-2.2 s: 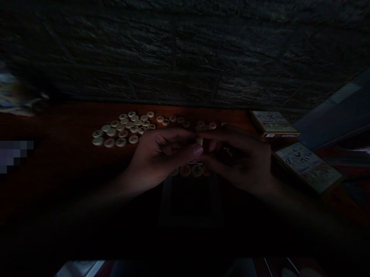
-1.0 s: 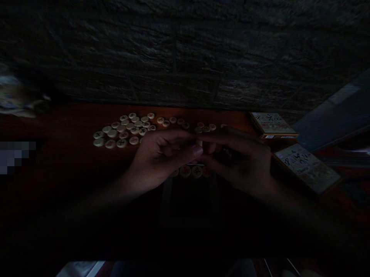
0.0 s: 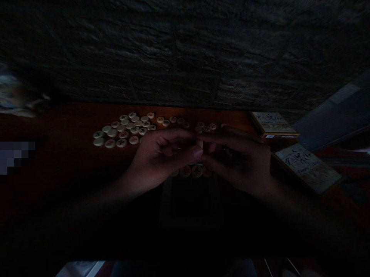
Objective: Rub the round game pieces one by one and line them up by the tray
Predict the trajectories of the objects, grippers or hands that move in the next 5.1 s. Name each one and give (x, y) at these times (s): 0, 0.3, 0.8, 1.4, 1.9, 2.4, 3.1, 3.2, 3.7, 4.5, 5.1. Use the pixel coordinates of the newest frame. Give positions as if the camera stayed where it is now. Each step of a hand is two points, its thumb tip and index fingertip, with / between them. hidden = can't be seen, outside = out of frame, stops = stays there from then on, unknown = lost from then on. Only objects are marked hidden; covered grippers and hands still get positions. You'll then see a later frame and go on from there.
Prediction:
left hand: (205, 152)/(205, 143) (205, 153)/(206, 142) (206, 153)/(207, 143) (206, 153)/(207, 142) (207, 156)/(206, 143) (204, 153)/(206, 140) (205, 151)/(208, 140) (205, 150)/(209, 141) (202, 149)/(209, 139) (207, 157)/(213, 138) (204, 148)/(210, 134)
right hand: (199, 159)/(196, 139) (199, 157)/(195, 137) (200, 157)/(196, 140) (200, 156)/(195, 139) (200, 156)/(196, 139) (199, 158)/(196, 136) (198, 158)/(197, 135) (198, 159)/(196, 138) (198, 157)/(194, 137) (197, 149)/(199, 155) (194, 162)/(195, 148)

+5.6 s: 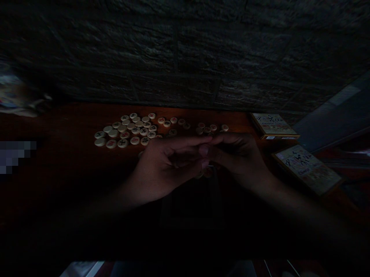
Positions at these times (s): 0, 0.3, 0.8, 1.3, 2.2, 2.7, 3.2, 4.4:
round wooden game piece with red character: (204, 152) (199, 146) (199, 146) (204, 147) (199, 141) (201, 144) (201, 146) (201, 148)
left hand: (211, 165)/(218, 139) (208, 157)/(210, 140) (200, 140)/(208, 136) (203, 146)/(214, 136) (199, 136)/(201, 133) (202, 137)/(215, 135) (206, 141)/(214, 142) (205, 140)/(209, 152)
right hand: (198, 154)/(200, 153) (200, 150)/(196, 151) (198, 153)/(193, 139) (197, 155)/(197, 145) (202, 152)/(197, 138) (199, 157)/(197, 136) (198, 159)/(199, 138) (200, 161)/(201, 143)

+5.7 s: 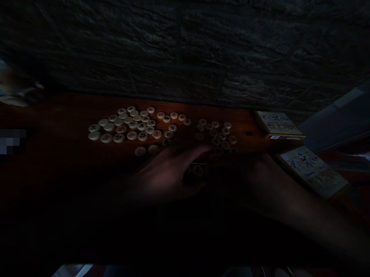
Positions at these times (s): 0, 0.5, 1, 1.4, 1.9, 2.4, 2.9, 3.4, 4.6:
left hand: (201, 179)/(214, 149) (191, 151)/(202, 136) (175, 129)/(183, 125) (178, 136)/(187, 132) (177, 130)/(183, 128) (177, 135)/(184, 133) (175, 133)/(182, 132) (175, 134)/(183, 133) (167, 125)/(174, 125)
right hand: (223, 175)/(210, 172) (227, 153)/(222, 152) (229, 146)/(222, 146) (228, 146)/(221, 147) (230, 144)/(224, 148) (228, 145)/(227, 154) (229, 145)/(223, 150) (230, 144)/(225, 151) (235, 136)/(229, 135)

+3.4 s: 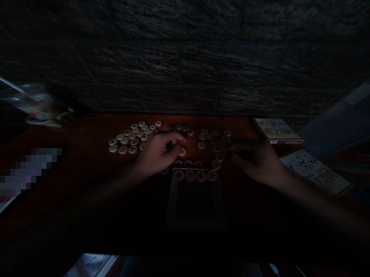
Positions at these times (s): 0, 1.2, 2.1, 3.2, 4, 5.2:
round wooden game piece with black character: hidden hidden hidden (221, 147) (200, 148) (201, 151)
left hand: (180, 144)/(187, 143) (173, 136)/(179, 136) (170, 133)/(177, 133) (183, 139)/(187, 141) (199, 148)/(199, 151) (201, 155)/(204, 145)
right hand: (229, 151)/(225, 157) (234, 143)/(229, 143) (233, 160)/(216, 152) (222, 148)/(217, 141) (200, 156)/(197, 143) (200, 150)/(200, 154)

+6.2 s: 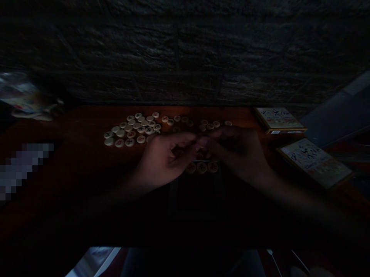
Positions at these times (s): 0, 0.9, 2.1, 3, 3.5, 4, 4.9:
left hand: (204, 147)/(207, 147) (201, 140)/(205, 137) (202, 141)/(206, 134) (203, 144)/(208, 135) (203, 150)/(211, 136) (201, 148)/(209, 136) (206, 155)/(211, 136)

